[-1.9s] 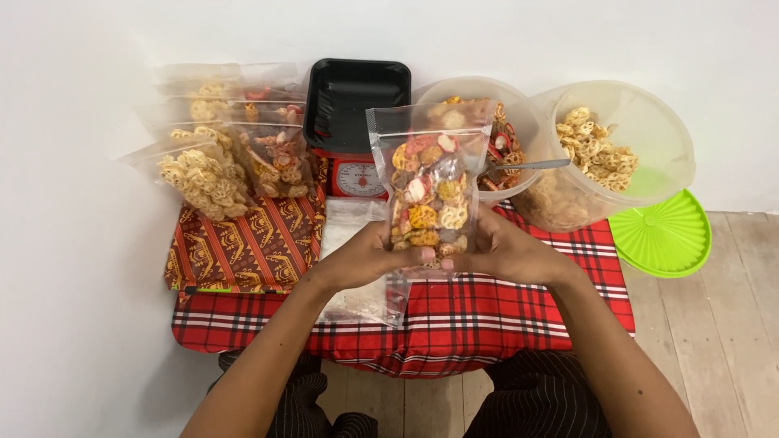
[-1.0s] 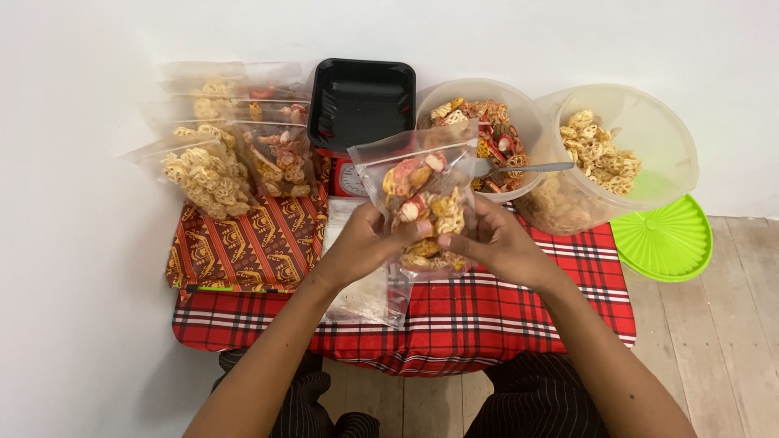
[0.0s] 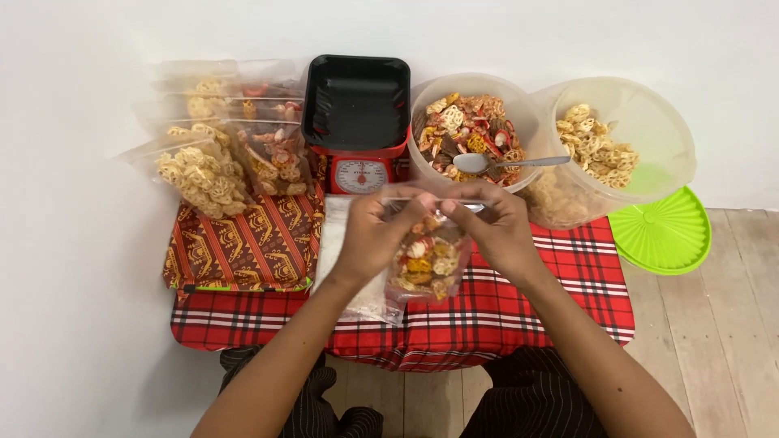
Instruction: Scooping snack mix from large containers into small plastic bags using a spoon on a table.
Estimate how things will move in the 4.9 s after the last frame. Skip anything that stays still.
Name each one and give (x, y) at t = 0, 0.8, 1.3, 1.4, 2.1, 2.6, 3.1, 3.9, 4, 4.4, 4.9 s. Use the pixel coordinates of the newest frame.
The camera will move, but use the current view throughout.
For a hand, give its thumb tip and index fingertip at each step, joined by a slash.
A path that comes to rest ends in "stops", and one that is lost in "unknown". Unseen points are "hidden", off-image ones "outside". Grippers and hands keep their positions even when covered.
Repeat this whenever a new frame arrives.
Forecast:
zip bag of colorful snack mix: (428, 247) (435, 248) (443, 256) (442, 240) (365, 62) (356, 33) (356, 44) (355, 42) (355, 42) (345, 18) (231, 164)
left hand: (432, 202)/(433, 200) (430, 195)/(439, 196) (443, 259)/(451, 225) (435, 281)/(434, 244) (357, 91)/(341, 56) (350, 55)/(335, 33) (327, 49)/(300, 30) (347, 64)/(326, 49) (346, 65)/(327, 52) (340, 54)/(322, 38) (220, 201)/(182, 175)
right hand: (439, 207)/(439, 199) (465, 196)/(459, 194) (497, 197)/(490, 191) (491, 180)/(482, 171) (401, 102)/(402, 70) (376, 70)/(386, 35) (409, 66)/(418, 26) (377, 78)/(391, 41) (376, 78)/(392, 44) (378, 55)/(387, 26) (221, 184)/(245, 137)

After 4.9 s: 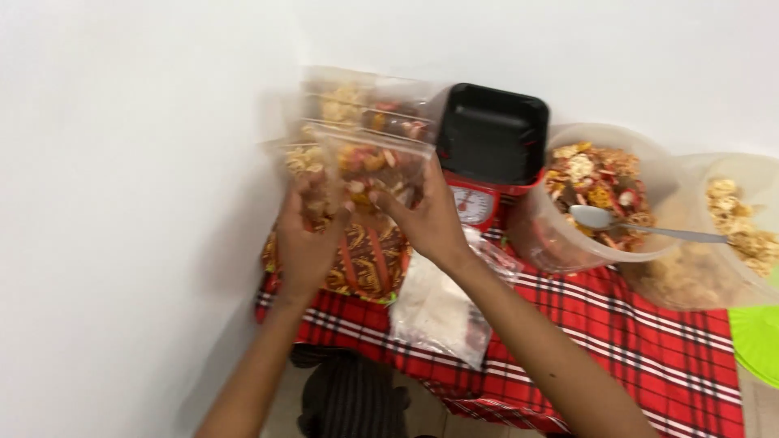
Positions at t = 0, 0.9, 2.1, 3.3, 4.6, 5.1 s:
zip bag of colorful snack mix: (375, 173) (381, 178) (388, 199) stops
clear zip bag for pale crackers: (460, 299) (460, 299) (460, 299) (511, 317) (525, 264) (534, 297)
left hand: (351, 204)/(324, 173) (367, 208)/(295, 183) (381, 214)/(300, 186) (518, 345)/(512, 343) (542, 306)/(525, 315) (584, 373)/(572, 241)
right hand: (365, 190)/(394, 150) (375, 201)/(415, 172) (477, 358)/(456, 332) (564, 318)/(556, 288) (577, 289)/(570, 277) (559, 314)/(551, 309)

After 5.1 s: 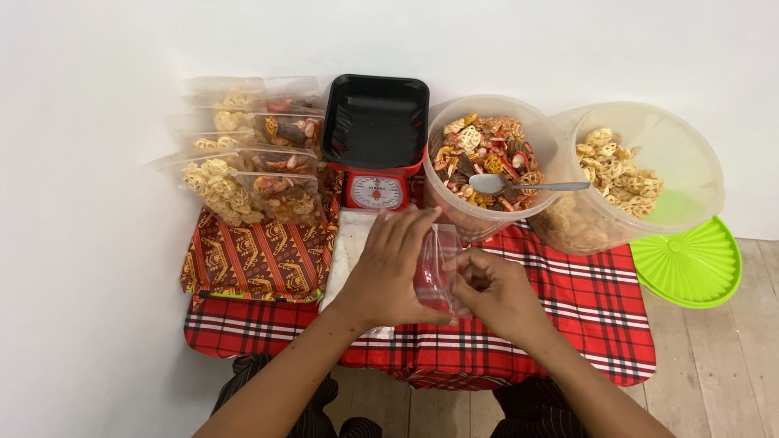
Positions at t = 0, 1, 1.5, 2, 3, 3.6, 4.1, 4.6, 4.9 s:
clear zip bag for pale crackers: (436, 268) (460, 272) (440, 257) (442, 259) (434, 259) (439, 269) (447, 261) (453, 258) (456, 260)
metal spoon: (529, 186) (529, 186) (530, 185) (600, 162) (663, 143) (637, 168) (646, 178) (687, 174) (585, 203)
left hand: (464, 330)/(439, 211) (468, 311)/(469, 233) (467, 309)/(432, 203) (468, 317)/(437, 217) (463, 298)/(434, 219) (464, 309)/(437, 225) (469, 302)/(439, 219) (483, 294)/(444, 218) (487, 298)/(446, 218)
right hand: (447, 280)/(441, 276) (474, 268)/(473, 272) (553, 189)/(589, 177) (626, 180)/(617, 173) (681, 136)/(672, 134) (654, 160)/(634, 165) (675, 166)/(656, 173) (744, 161)/(722, 168) (645, 178)/(615, 188)

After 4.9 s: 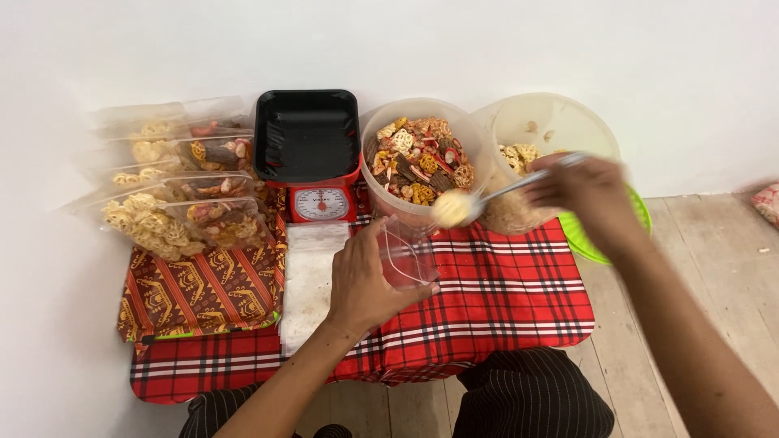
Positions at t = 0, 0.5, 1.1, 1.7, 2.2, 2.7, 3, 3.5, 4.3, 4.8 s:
clear zip bag for pale crackers: (405, 257) (405, 255) (411, 258) (409, 256) (409, 256) (408, 258) (407, 260) (369, 258) (395, 251) (399, 260)
metal spoon: (509, 187) (596, 132) (556, 175) (546, 171) (572, 164) (540, 192) (435, 240) (553, 185) (543, 187) (543, 187)
left hand: (437, 288)/(389, 218) (435, 288)/(387, 216) (439, 297)/(391, 220) (438, 297)/(390, 222) (436, 291)/(390, 220) (439, 293)/(389, 219) (441, 293)/(390, 220) (402, 254)/(350, 214) (374, 253)/(371, 226) (377, 259)/(380, 243)
right hand: (553, 158)/(531, 170) (633, 122)/(616, 120) (560, 167)/(553, 174) (555, 163)/(546, 167) (602, 155)/(587, 154) (584, 173)/(565, 174) (445, 239)/(440, 228) (564, 177)/(562, 174) (412, 261)/(398, 248) (408, 274)/(406, 258)

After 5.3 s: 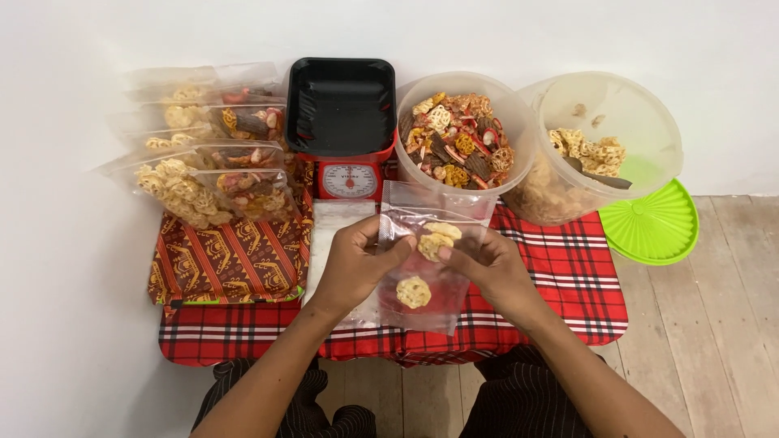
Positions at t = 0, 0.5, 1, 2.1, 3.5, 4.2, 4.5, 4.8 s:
clear zip bag for pale crackers: (431, 258) (450, 259) (455, 266) (448, 271) (441, 251) (435, 244) (438, 238) (442, 236)
left hand: (420, 241)/(418, 232) (457, 298)/(458, 271) (454, 301)/(459, 277) (455, 271)/(455, 264) (448, 280)/(446, 265) (444, 268)/(442, 261) (444, 277)/(437, 273) (439, 275)/(427, 275)
right hand: (435, 254)/(437, 243) (451, 246)/(452, 227) (453, 251)/(459, 234) (449, 239)/(444, 230) (458, 240)/(450, 228) (444, 267)/(437, 254) (449, 256)/(442, 248) (452, 264)/(447, 252)

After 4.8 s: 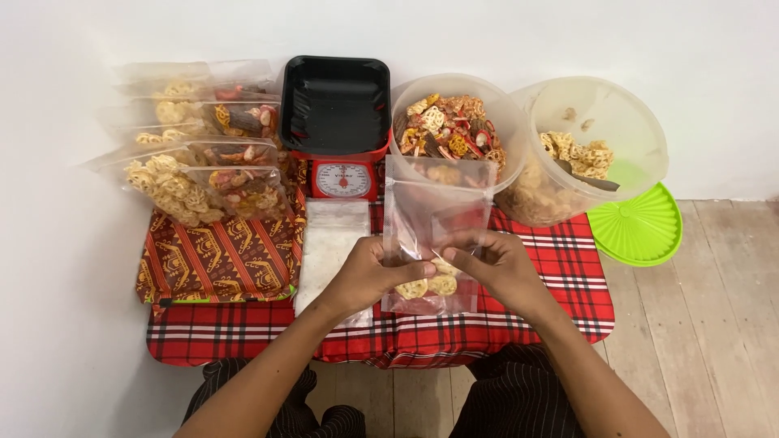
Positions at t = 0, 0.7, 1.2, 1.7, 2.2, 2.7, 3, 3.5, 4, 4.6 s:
clear zip bag for pale crackers: (436, 235) (436, 234) (437, 226) (435, 242) (400, 235) (389, 236) (393, 239) stops
metal spoon: (585, 179) (585, 179) (585, 179) (585, 179) (585, 179) (585, 179) (585, 179) (575, 164) (586, 164) (586, 176)
left hand: (433, 273)/(421, 274) (437, 273)/(433, 282) (433, 267)/(436, 262) (425, 257)/(434, 246) (437, 257)/(342, 183) (442, 262)/(355, 178) (435, 260)/(356, 179) (436, 269)/(363, 181) stops
right hand: (446, 263)/(441, 251) (444, 267)/(439, 259) (443, 271)/(437, 259) (448, 259)/(439, 249) (407, 279)/(416, 270) (409, 279)/(416, 276) (486, 234)/(515, 200) (586, 160)/(585, 153) (619, 149)/(594, 160) (603, 164)/(589, 170)

